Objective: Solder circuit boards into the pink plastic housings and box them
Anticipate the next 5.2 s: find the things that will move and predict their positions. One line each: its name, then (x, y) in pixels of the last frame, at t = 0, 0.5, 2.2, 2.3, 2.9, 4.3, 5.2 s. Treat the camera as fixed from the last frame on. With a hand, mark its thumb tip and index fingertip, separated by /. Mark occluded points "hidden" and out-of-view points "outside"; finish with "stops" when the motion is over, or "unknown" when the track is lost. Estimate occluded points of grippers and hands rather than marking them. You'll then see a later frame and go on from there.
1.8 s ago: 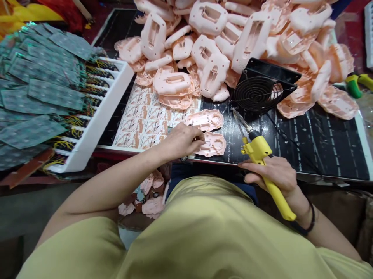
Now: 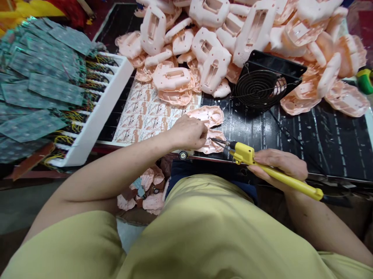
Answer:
yellow soldering iron: (256, 163) (263, 157) hidden hidden (222, 116) (283, 167) (270, 166)
pink plastic housing: (205, 116) (205, 116) (205, 116) (205, 116) (203, 118) (221, 129) (221, 129)
left hand: (201, 139)/(199, 142) (203, 140)/(201, 141) (173, 113)/(173, 110) (107, 66)/(105, 66) (55, 61)/(62, 66) (214, 127)/(215, 128) (214, 129)/(214, 129)
right hand: (247, 166)/(253, 165) (258, 163)/(265, 161) unknown

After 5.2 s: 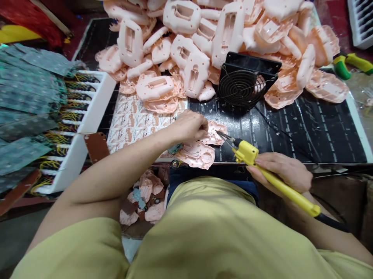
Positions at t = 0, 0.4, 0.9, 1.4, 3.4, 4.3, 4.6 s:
yellow soldering iron: (259, 164) (264, 161) (264, 158) (252, 156) (281, 153) (220, 131) (247, 131)
pink plastic housing: hidden hidden hidden hidden hidden (194, 138) (211, 130)
left hand: (204, 133)/(204, 133) (201, 129)/(202, 119) (205, 128)/(205, 129) (204, 130)/(203, 132) (179, 109)/(171, 91) unknown
right hand: (250, 168)/(256, 165) (251, 162)/(261, 152) (251, 158)/(263, 141) (242, 160)/(249, 158) (261, 165)/(277, 140) (209, 154)/(206, 141) (225, 149)/(224, 140)

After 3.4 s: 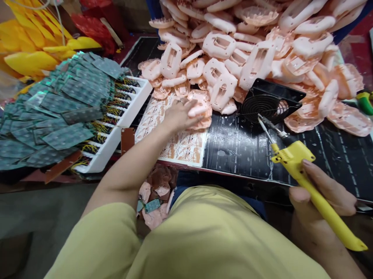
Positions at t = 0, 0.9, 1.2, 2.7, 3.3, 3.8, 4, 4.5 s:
yellow soldering iron: (303, 174) (240, 144) (268, 148) (268, 161) (246, 160) (245, 159) (258, 156) (253, 157)
brown-backed circuit board: (128, 139) (128, 139) (128, 139) (128, 139) (128, 139) (128, 139) (119, 136) (90, 122)
pink plastic housing: hidden (215, 146) (233, 141) (242, 156) (228, 158) (220, 159) stops
pink plastic housing: hidden hidden (186, 118) hidden (180, 113) stops
right hand: (280, 182)/(300, 161) (226, 164)/(227, 151) (243, 161)/(246, 152) (261, 172)/(252, 166) (243, 169)/(234, 166) (236, 169)/(230, 161) (240, 166)/(239, 156) (239, 164)/(236, 157)

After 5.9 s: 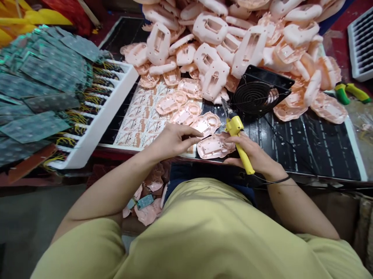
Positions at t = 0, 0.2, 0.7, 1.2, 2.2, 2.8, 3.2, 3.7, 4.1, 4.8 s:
yellow soldering iron: (238, 136) (231, 136) (270, 157) (258, 177) (268, 170) (259, 168) (269, 164) (237, 139) (220, 125) (226, 127)
green circuit board with wires: (50, 103) (50, 103) (50, 103) (50, 103) (50, 103) (50, 103) (50, 103) (50, 103) (50, 103) (115, 93)
left hand: (199, 139)/(200, 139) (202, 143)/(205, 143) (207, 146)/(204, 148) (210, 147)/(205, 149) (206, 144)/(206, 144) (205, 145)/(203, 147) (205, 144)/(203, 146) (206, 146)/(205, 147) (142, 104)/(143, 109) (116, 69)/(114, 76)
right hand: (224, 161)/(224, 142) (216, 158)/(217, 142) (250, 171)/(255, 155) (248, 181)/(254, 176) (256, 171)/(272, 155) (247, 173)/(255, 170) (255, 168)/(261, 166) unknown

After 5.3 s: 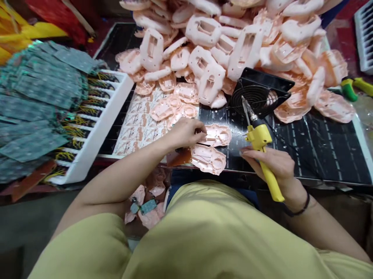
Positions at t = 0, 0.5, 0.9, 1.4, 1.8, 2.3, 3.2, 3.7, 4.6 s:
yellow soldering iron: (262, 147) (275, 165) (261, 165) (272, 160) (266, 152) (264, 150) (241, 131) (226, 132) (230, 133)
pink plastic housing: (214, 135) (214, 135) (214, 135) (214, 135) (214, 135) (214, 135) (214, 136) (205, 141) (205, 142)
pink plastic housing: (184, 115) (184, 115) (184, 115) (184, 115) (184, 115) (184, 115) (187, 113) (191, 122) (188, 121)
green circuit board with wires: (151, 122) (177, 129) (177, 130) (178, 130) (176, 128) (177, 128) (184, 140) stops
left hand: (203, 135)/(204, 136) (210, 136)/(207, 139) (209, 136)/(206, 139) (208, 136)/(206, 140) (208, 134)/(208, 136) (209, 133)/(208, 135) (190, 119)/(184, 118) (186, 119)/(196, 116) (108, 71)/(108, 72)
right hand: (244, 158)/(242, 155) (261, 170)/(276, 150) (250, 169)/(255, 166) (260, 163)/(266, 161) (257, 155)/(261, 142) (255, 157)/(259, 153) (228, 144)/(228, 137) (219, 146)/(216, 139) (223, 143)/(219, 141)

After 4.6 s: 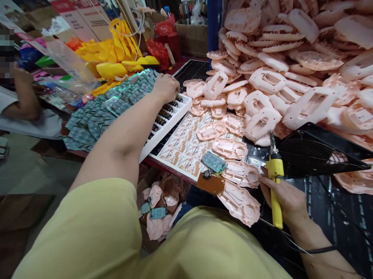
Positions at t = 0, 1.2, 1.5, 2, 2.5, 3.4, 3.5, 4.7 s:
yellow soldering iron: (275, 177) (265, 156) (325, 191) (304, 192) (310, 191) (302, 199) (301, 198) (274, 214)
pink plastic housing: (241, 174) (248, 178) stops
pink plastic housing: (230, 148) (246, 153) stops
circuit board with wires: (168, 84) (213, 158) (218, 159) hidden hidden hidden hidden hidden
left hand: (181, 92)/(181, 93) (237, 148)/(237, 149) (243, 151)/(243, 152) (245, 150)/(243, 151) (244, 150)/(244, 150) (246, 155)/(244, 155) (247, 155)/(244, 155) (241, 157)/(246, 144)
right hand: (262, 184)/(259, 180) (260, 167)/(255, 162) (293, 201)/(309, 180) (291, 192)/(299, 189) (297, 191)/(304, 190) (287, 198)/(295, 199) (286, 198)/(294, 198) (244, 238)/(254, 216)

